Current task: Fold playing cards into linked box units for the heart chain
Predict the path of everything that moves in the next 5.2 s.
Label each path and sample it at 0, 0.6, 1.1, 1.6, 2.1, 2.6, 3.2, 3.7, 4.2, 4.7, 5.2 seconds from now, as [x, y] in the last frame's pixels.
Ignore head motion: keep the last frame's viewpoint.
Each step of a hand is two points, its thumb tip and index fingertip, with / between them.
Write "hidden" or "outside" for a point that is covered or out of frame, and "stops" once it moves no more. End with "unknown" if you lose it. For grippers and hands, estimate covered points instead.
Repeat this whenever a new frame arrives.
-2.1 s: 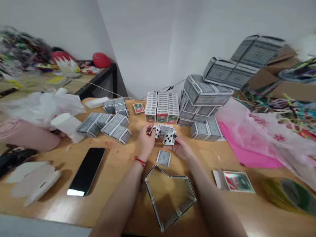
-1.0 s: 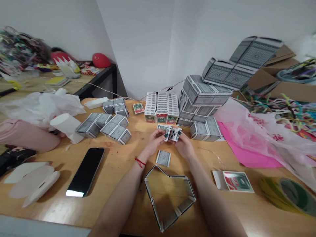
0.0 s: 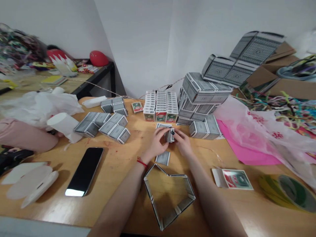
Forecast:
left hand: [168, 142]/[170, 130] [169, 142]/[171, 129] [170, 142]/[172, 129] [170, 142]/[174, 131] [164, 134]/[166, 128] [166, 135]/[167, 131] [172, 143]/[170, 130] [168, 141]/[167, 128] stops
right hand: [173, 134]/[172, 129] [172, 135]/[171, 129] [173, 133]/[170, 131] [173, 133]/[171, 130] [170, 137]/[176, 125] [169, 138]/[175, 126] [175, 137]/[175, 126] [173, 134]/[170, 133] [172, 135]/[170, 134] [173, 134]/[171, 135] [170, 139]/[169, 133]

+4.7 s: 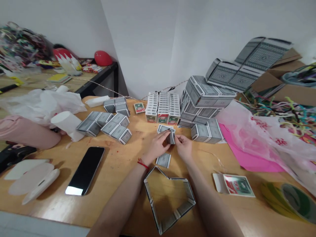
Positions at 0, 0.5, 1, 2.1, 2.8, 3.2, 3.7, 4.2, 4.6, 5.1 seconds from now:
folded playing card unit: [171, 138] [170, 136] [168, 138] [166, 146] [163, 147] stops
grey-backed playing card: hidden hidden hidden [166, 130] [169, 131] [173, 129] [180, 130] [181, 129] [180, 130] [174, 133]
left hand: [169, 144]/[172, 133] [168, 144]/[169, 132] [169, 144]/[167, 134] [163, 143]/[158, 151] [158, 134]/[162, 125] [162, 135]/[163, 129] [163, 137]/[162, 128] [162, 139]/[160, 129] [163, 138]/[160, 129] [157, 131]/[155, 127]
right hand: [174, 137]/[172, 137] [172, 141]/[170, 135] [172, 142]/[171, 141] [172, 139]/[170, 139] [172, 137]/[176, 129] [181, 133]/[180, 134] [186, 133]/[186, 134] [187, 134]/[187, 134] [187, 134]/[187, 134] [182, 133]/[180, 133]

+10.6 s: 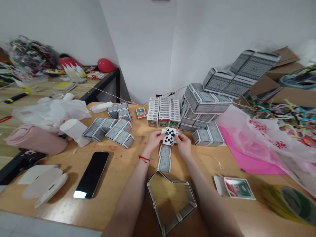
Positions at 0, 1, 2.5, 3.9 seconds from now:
left hand: [167, 134]/[167, 134] [167, 135]/[168, 136] [163, 135]/[165, 135] [172, 138]/[170, 137]

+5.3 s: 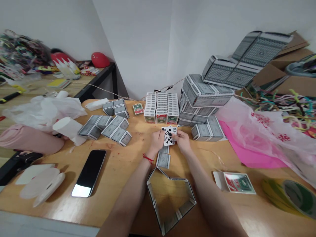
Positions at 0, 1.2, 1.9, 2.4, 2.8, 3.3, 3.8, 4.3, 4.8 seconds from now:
grey-backed playing card: [169, 136] [174, 130] [172, 131] [171, 138] stops
grey-backed playing card: [170, 134] [175, 129] [173, 129] [171, 134] stops
left hand: [163, 131]/[162, 139] [170, 135]/[172, 132] [166, 130]/[167, 126] [166, 134]/[168, 132] [169, 135]/[168, 135] [167, 134]/[169, 136] [169, 135]/[170, 133] [168, 134]/[169, 135] [167, 136]/[169, 135]
right hand: [171, 134]/[171, 136] [178, 130]/[177, 131] [173, 133]/[175, 131] [173, 133]/[172, 131] stops

